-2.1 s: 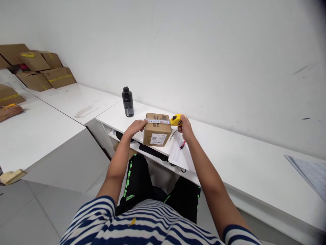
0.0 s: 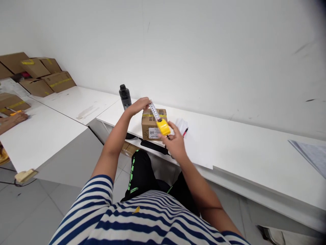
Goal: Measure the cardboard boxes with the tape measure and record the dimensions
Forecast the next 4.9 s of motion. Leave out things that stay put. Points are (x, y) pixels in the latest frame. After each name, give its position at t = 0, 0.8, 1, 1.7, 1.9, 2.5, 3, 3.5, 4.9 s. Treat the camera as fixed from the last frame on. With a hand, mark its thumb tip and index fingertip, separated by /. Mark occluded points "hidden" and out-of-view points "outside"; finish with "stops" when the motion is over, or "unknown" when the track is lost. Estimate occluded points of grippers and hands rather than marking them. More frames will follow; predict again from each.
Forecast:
small cardboard box with label: (153, 125) (153, 125) (153, 125) (141, 125) (164, 117) stops
yellow tape measure: (164, 127) (154, 129) (155, 130) (168, 134) (164, 132) (159, 143) (175, 112) (172, 113) (175, 140)
left hand: (150, 102)/(148, 106) (155, 109)/(153, 111) (155, 107)/(155, 108) (132, 119)/(133, 115) (137, 131)/(133, 127) (151, 135)/(147, 142) (132, 127)/(131, 137) (145, 120)/(140, 126) (178, 140)/(173, 138)
right hand: (159, 132)/(167, 120) (149, 133)/(155, 123) (150, 136)/(158, 125) (165, 132)/(171, 131) (161, 130)/(168, 132) (157, 147)/(155, 137) (178, 119)/(174, 113) (176, 116)/(173, 110) (192, 131)/(186, 128)

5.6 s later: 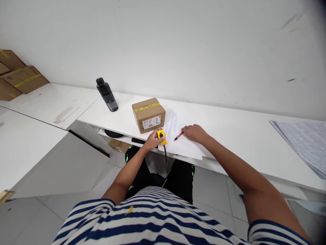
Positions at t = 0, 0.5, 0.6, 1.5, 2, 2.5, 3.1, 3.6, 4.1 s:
red and black pen: (179, 135) (188, 131) (187, 131) (188, 129) (188, 129) (189, 128) (189, 129) (186, 130) hidden
right hand: (186, 132)/(183, 134) (180, 122)/(178, 127) (181, 122)/(178, 128) (177, 125)/(178, 132) (179, 125)/(179, 132) (179, 126)/(180, 132) (181, 126)/(182, 132) (181, 125)/(181, 126) unknown

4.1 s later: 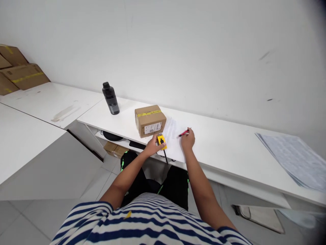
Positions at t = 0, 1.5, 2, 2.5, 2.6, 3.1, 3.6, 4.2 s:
yellow tape measure: (161, 142) (171, 107) (166, 107) (171, 113) (170, 115) (146, 143) (149, 133) (146, 133)
left hand: (165, 146)/(161, 136) (139, 115)/(131, 108) (144, 116)/(134, 113) (142, 117)/(137, 118) (140, 115)/(136, 117) (156, 103)/(156, 103) (159, 111)/(157, 113) (161, 112)/(154, 113)

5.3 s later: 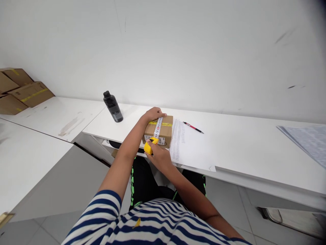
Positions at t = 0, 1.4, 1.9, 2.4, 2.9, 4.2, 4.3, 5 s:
yellow tape measure: (150, 146) (155, 142) (159, 128) (158, 124) (149, 150) (145, 177) (145, 176) (167, 146)
left hand: (167, 116)/(160, 116) (168, 116)/(160, 116) (167, 116)/(161, 116) (168, 115)/(161, 116) (168, 116)/(161, 117) (168, 113)/(161, 115) (168, 114)/(161, 115) (167, 110)/(160, 112)
right hand: (147, 152)/(146, 140) (149, 147)/(156, 133) (153, 132)/(161, 120) (152, 129)/(162, 116) (141, 157)/(152, 141) (136, 189)/(143, 170) (136, 189)/(144, 169) (166, 153)/(173, 139)

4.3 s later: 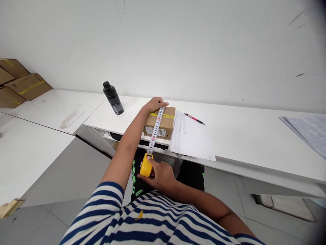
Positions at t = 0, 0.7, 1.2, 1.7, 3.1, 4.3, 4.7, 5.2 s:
yellow tape measure: (146, 165) (168, 137) (179, 120) (174, 119) (182, 117) stops
left hand: (170, 105)/(162, 106) (168, 100)/(161, 103) (176, 114)/(171, 122) (163, 112)/(157, 112) (149, 117)/(145, 112) (150, 117)/(145, 114) (150, 117)/(145, 106) (150, 114)/(150, 109)
right hand: (138, 177)/(145, 159) (167, 143)/(174, 130) (184, 128)/(182, 115) (179, 126)/(175, 114) (185, 121)/(182, 110) stops

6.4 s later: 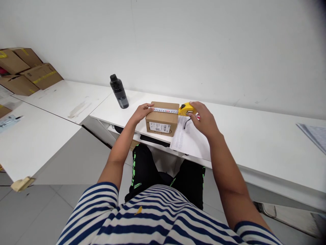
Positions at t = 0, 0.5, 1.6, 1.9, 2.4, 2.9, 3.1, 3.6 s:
yellow tape measure: (187, 110) (186, 110) (178, 161) (182, 146) stops
red and black pen: hidden hidden (200, 115) (193, 119) (202, 130) stops
left hand: (154, 109)/(154, 105) (154, 109)/(154, 105) (182, 170)/(178, 155) (185, 154)/(181, 141) stops
right hand: (190, 114)/(188, 103) (190, 114)/(188, 103) (202, 119)/(207, 120) (200, 122)/(199, 118) (192, 124)/(188, 129) (188, 126)/(193, 133) stops

